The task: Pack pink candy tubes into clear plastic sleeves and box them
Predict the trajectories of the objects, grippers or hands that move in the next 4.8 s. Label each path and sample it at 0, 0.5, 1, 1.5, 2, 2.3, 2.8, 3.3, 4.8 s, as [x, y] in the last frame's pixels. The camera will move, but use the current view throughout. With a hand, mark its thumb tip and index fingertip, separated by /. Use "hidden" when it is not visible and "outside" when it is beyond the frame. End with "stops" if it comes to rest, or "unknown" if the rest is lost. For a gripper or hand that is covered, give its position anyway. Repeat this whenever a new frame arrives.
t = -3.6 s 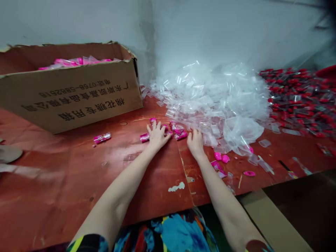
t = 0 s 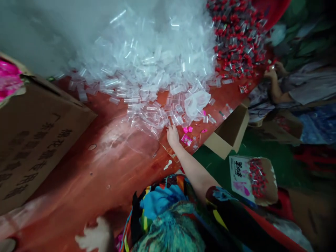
small clear plastic sleeves: hidden [170, 129] [180, 125] [174, 122] [169, 124] [166, 123] [169, 123] [176, 126] hidden
printed cardboard box of pink tubes: [34, 133] [34, 133] [34, 133] [34, 133] [34, 133] [34, 133] [34, 133] [34, 133] [5, 146]
right hand: [168, 130]/[166, 129] [170, 132]/[169, 131] [182, 121]/[179, 122] [179, 114]/[178, 110] [173, 122]/[168, 118] [169, 122]/[164, 117] [172, 121]/[168, 117] [179, 127]/[181, 120] unknown

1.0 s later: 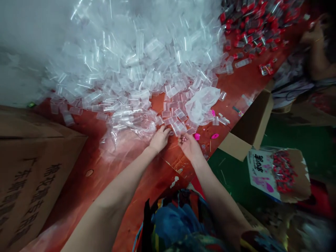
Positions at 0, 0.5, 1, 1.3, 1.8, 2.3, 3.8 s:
small clear plastic sleeves: [182, 139] [175, 135] [169, 139] [164, 140] [168, 139] [178, 138] hidden
printed cardboard box of pink tubes: [32, 175] [32, 175] [32, 175] [32, 175] [32, 175] [32, 175] [11, 184]
left hand: [168, 135]/[172, 132] [178, 138]/[179, 137] [173, 144]/[174, 145] [171, 145]/[173, 144] [171, 142]/[175, 138] [175, 136]/[176, 134] outside
right hand: [184, 134]/[181, 134] [179, 126]/[178, 120] [172, 137]/[166, 132] [167, 141]/[160, 134] [171, 138]/[166, 132] [182, 140]/[183, 130] unknown

